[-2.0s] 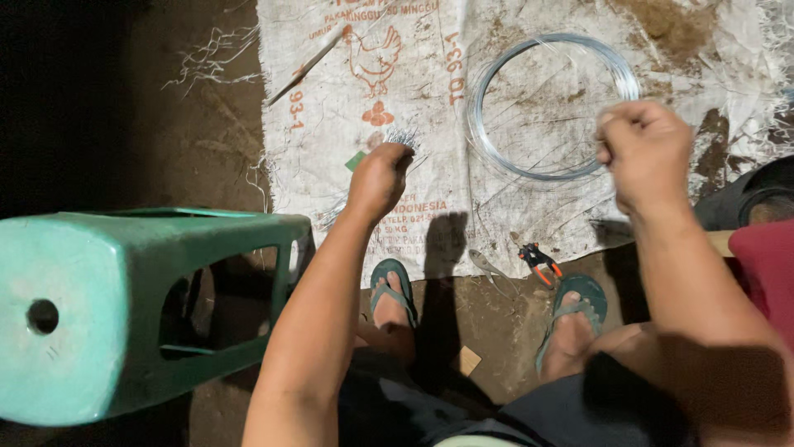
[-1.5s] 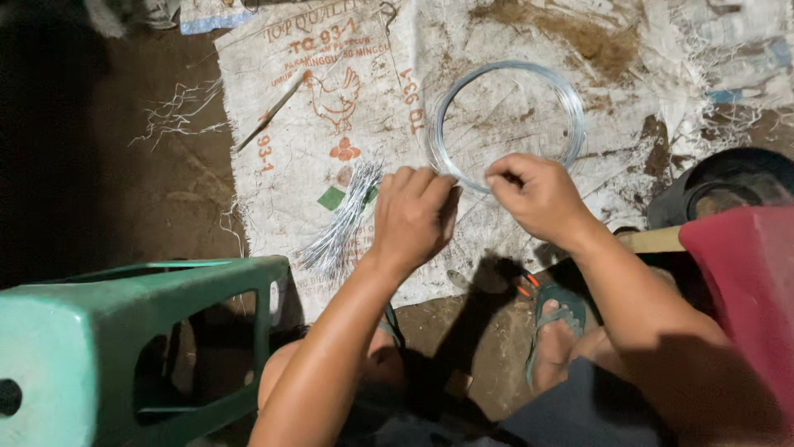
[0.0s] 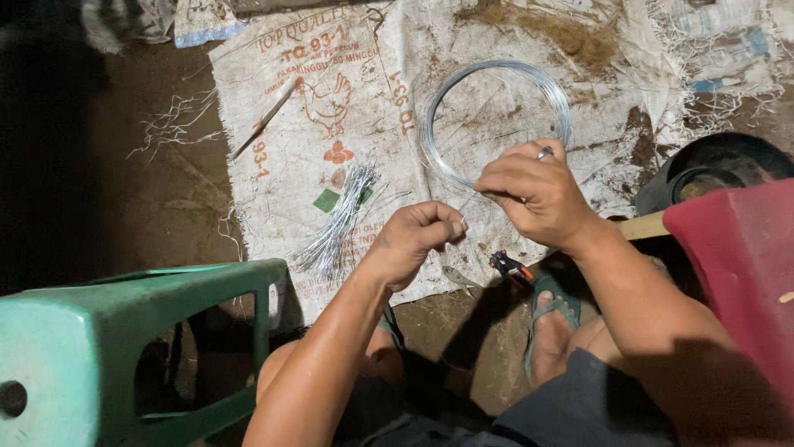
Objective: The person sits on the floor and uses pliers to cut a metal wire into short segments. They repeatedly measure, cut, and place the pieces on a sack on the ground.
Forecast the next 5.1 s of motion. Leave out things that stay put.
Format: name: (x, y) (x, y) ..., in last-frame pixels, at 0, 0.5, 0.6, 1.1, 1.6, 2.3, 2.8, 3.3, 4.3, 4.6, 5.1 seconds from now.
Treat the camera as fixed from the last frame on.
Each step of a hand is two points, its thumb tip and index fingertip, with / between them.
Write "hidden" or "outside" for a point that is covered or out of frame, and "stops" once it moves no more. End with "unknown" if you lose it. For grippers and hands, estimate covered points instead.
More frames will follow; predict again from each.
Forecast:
thin metal wire strand: (470, 209) (466, 201) (466, 199) (447, 186) (453, 191) (471, 194) (457, 207) (452, 187) (502, 197) (490, 224) (478, 195)
left hand: (456, 229)/(459, 229) (458, 220)/(460, 218) (458, 219)/(461, 218) (443, 194)/(446, 187) (446, 185)/(449, 172) (463, 201)/(462, 189) (429, 190)/(429, 184) (446, 179)/(449, 169) (486, 205)/(484, 210) (489, 226)/(477, 227) (459, 199)/(453, 197)
right hand: (490, 193)/(482, 189) (485, 189)/(473, 182) (486, 188)/(471, 179) (463, 208)/(458, 178) (456, 211)/(459, 185) (463, 216)/(465, 212) (465, 213)/(465, 205) (460, 200)/(452, 200) (522, 197)/(513, 191) (494, 223)/(494, 229) (497, 192)/(499, 203)

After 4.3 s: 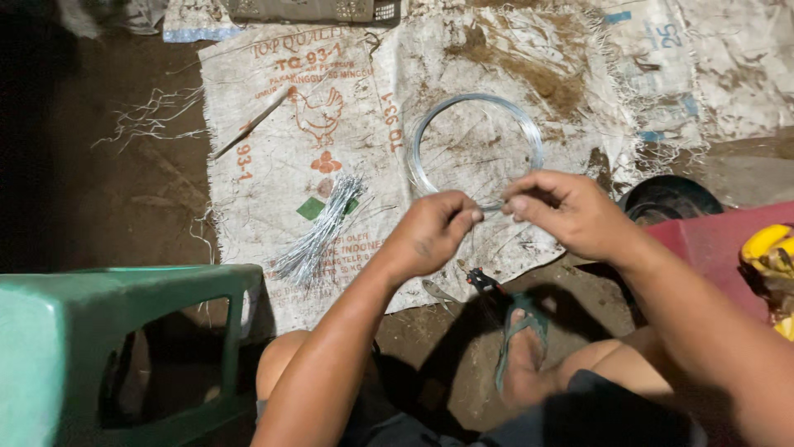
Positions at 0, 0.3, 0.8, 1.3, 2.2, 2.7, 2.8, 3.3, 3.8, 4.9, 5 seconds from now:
thin metal wire strand: (491, 209) (477, 235) (467, 207) (466, 215) (463, 217) (460, 220) (458, 219) (456, 213) (461, 217) (454, 197) (451, 198)
left hand: (477, 215)/(474, 220) (477, 236)/(465, 237) (451, 209)/(445, 207) (461, 212)/(462, 223) (452, 213)/(448, 215) (457, 223)/(455, 222) (454, 216)/(451, 223) (445, 212)/(443, 216) (454, 222)/(454, 223) (450, 187)/(451, 189) (445, 184)/(447, 186)
right hand: (510, 209)/(501, 204) (481, 234)/(480, 240) (483, 206)/(484, 217) (472, 210)/(472, 220) (483, 205)/(473, 216) (465, 221)/(462, 224) (465, 222)/(464, 218) (474, 209)/(462, 216) (467, 214)/(465, 219) (461, 212)/(454, 193) (453, 217)/(441, 203)

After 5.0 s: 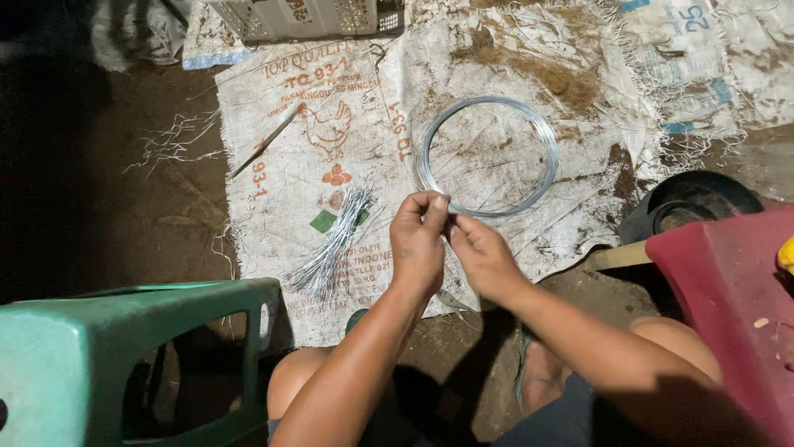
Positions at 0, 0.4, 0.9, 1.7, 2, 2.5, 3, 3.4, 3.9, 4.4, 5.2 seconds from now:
thin metal wire strand: (448, 214) (447, 211) (449, 211) (450, 217) (454, 213) (415, 225) (448, 208) (458, 205) (454, 211) (451, 206) (457, 192)
left hand: (440, 200)/(443, 202) (439, 203)/(446, 203) (444, 204)/(445, 197) (442, 204)/(442, 205) (448, 202)/(448, 201) (394, 178)/(394, 183) (472, 200)/(453, 179) (568, 288)/(553, 227) (515, 241)/(495, 198) (492, 227)/(478, 191) (440, 190)/(434, 161)
right hand: (451, 232)/(439, 219) (449, 229)/(438, 216) (444, 235)/(436, 212) (451, 225)/(435, 222) (457, 221)/(448, 228) (432, 247)/(424, 257) (464, 212)/(453, 214) (462, 211)/(454, 214) (461, 214)/(453, 216) (457, 210)/(449, 213) (472, 192)/(460, 196)

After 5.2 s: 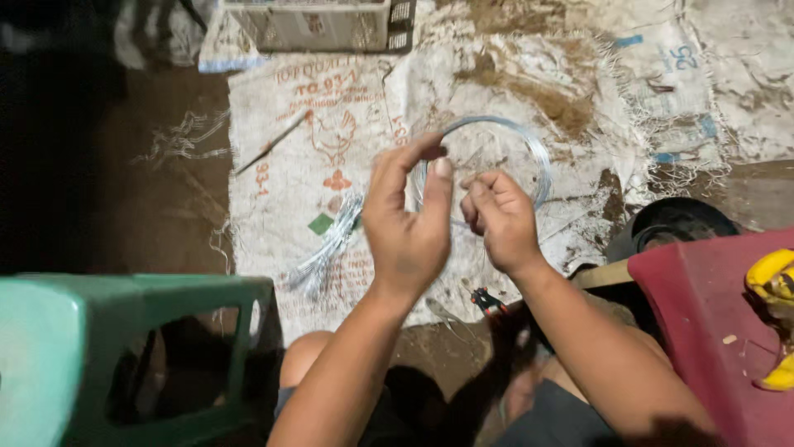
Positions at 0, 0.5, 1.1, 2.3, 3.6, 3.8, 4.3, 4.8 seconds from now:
thin metal wire strand: (464, 185) (445, 193) (444, 199) (379, 220) (362, 220) (407, 222) (445, 238) (443, 241)
left hand: (447, 170)/(443, 144) (441, 179)/(441, 180) (436, 182)/(439, 192) (285, 122)/(294, 131) (225, 151)/(244, 156) (244, 158)/(246, 165) (423, 247)/(435, 241) (408, 252)/(423, 246)
right hand: (478, 186)/(466, 189) (446, 203)/(441, 196) (445, 205)/(439, 202) (421, 256)/(418, 263) (435, 252)/(434, 259) (441, 240)/(440, 246) (452, 244)/(455, 245) (462, 248)/(462, 248)

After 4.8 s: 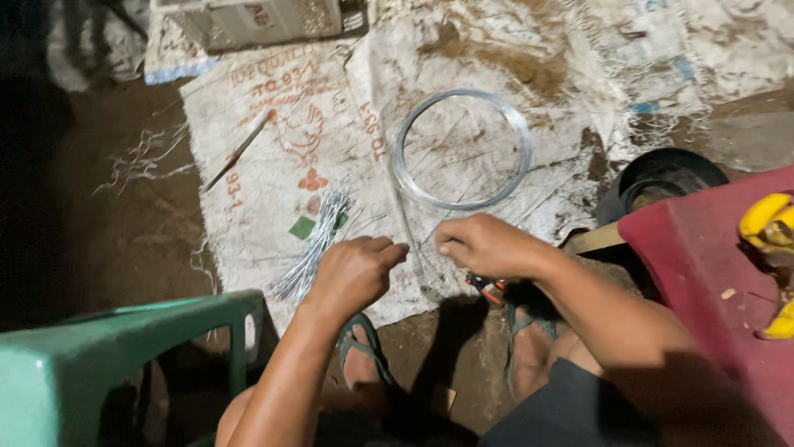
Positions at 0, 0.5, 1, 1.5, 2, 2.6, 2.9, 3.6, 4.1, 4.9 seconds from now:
thin metal wire strand: (422, 246) (426, 249) (425, 246) (428, 246) (432, 237) (437, 238) (438, 238) (429, 220) (377, 232) (374, 251)
left hand: (388, 262)/(402, 254) (421, 259)/(420, 253) (413, 258)/(416, 249) (425, 255)/(424, 247) (427, 240)/(425, 247) (433, 239)/(432, 248) (433, 241)/(432, 247) (419, 221)/(416, 218) (317, 178)/(318, 177) (306, 174)/(316, 174)
right hand: (443, 250)/(443, 250) (435, 253)/(438, 253) (439, 251)/(439, 245) (435, 251)/(438, 247) (447, 237)/(445, 233) (447, 241)/(446, 237) (454, 236)/(449, 234) (441, 224)/(437, 216) (408, 252)/(401, 244) (401, 264)/(394, 264)

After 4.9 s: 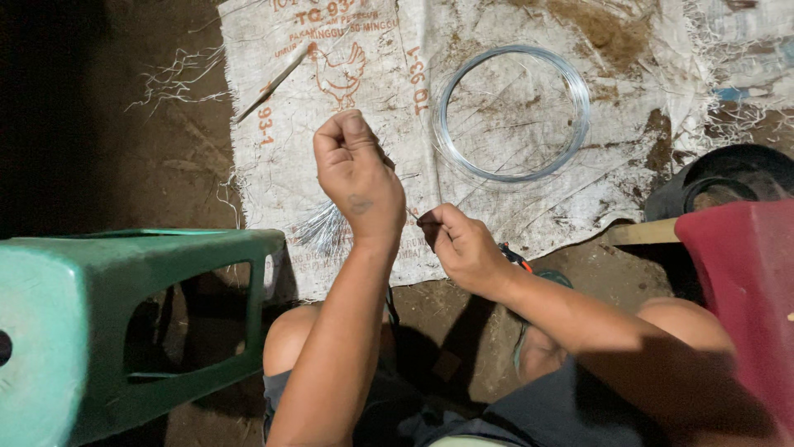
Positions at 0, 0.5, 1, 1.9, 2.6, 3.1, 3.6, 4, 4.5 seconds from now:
thin metal wire strand: (411, 211) (407, 204) (377, 223) (343, 208) (431, 207) (470, 215) (407, 211) (449, 172) (315, 187)
left hand: (351, 117)/(361, 118) (344, 110)/(373, 112) (211, 134)/(244, 132) (136, 142)/(168, 139) (323, 152)/(283, 132) (460, 229)/(458, 224) (464, 218)/(468, 212) (444, 181)/(447, 171) (439, 170)/(437, 163)
right hand: (435, 228)/(428, 227) (437, 232)/(431, 237) (429, 249)/(424, 255) (436, 240)/(433, 249) (461, 217)/(465, 220) (479, 221)/(482, 219) (486, 200)/(478, 189) (581, 164)/(577, 170) (502, 267)/(506, 259)

